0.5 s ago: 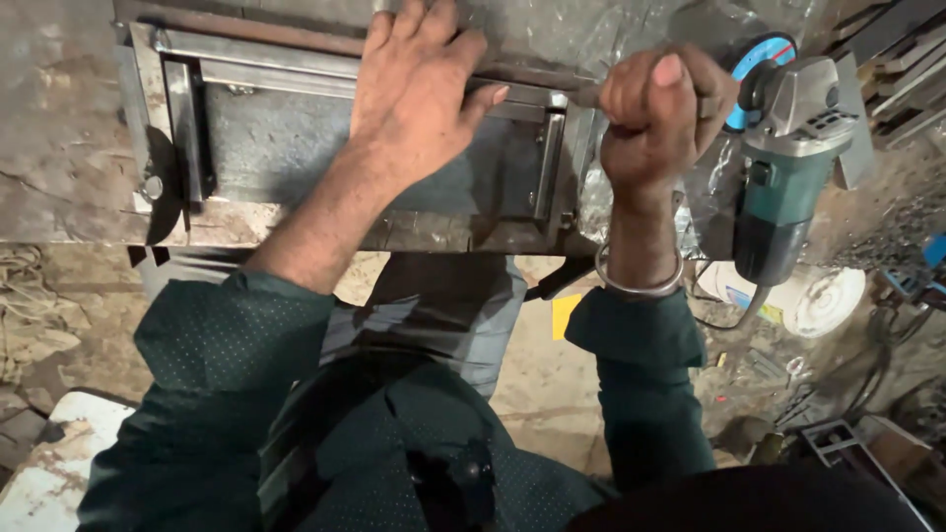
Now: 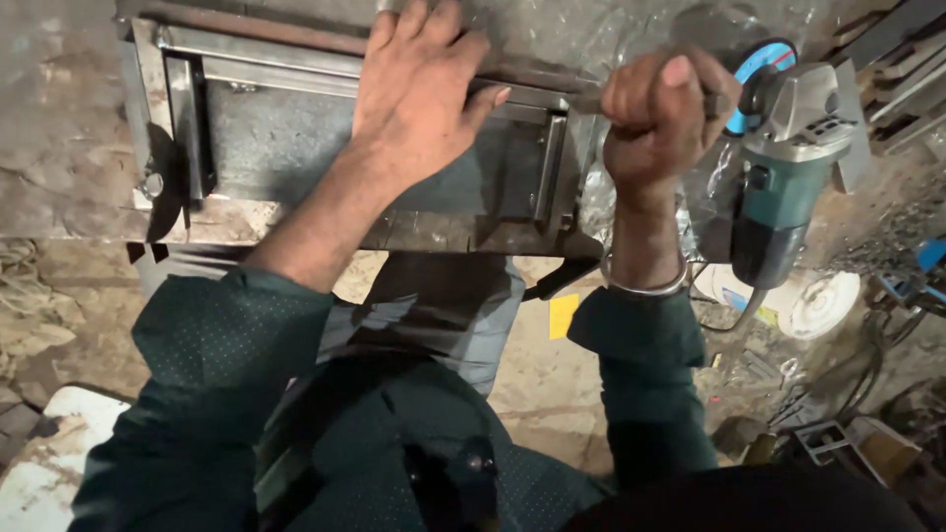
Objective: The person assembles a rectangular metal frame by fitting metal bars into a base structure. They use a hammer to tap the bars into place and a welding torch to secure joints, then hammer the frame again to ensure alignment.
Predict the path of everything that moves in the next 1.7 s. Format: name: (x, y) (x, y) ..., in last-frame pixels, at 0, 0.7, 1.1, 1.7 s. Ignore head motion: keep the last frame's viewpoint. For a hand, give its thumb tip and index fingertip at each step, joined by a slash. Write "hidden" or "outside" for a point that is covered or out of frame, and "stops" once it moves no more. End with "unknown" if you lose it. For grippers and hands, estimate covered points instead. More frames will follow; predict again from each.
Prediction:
right hand: (671, 78)/(652, 84) (696, 80)/(684, 100) (670, 68)/(663, 107) (652, 80)/(645, 95)

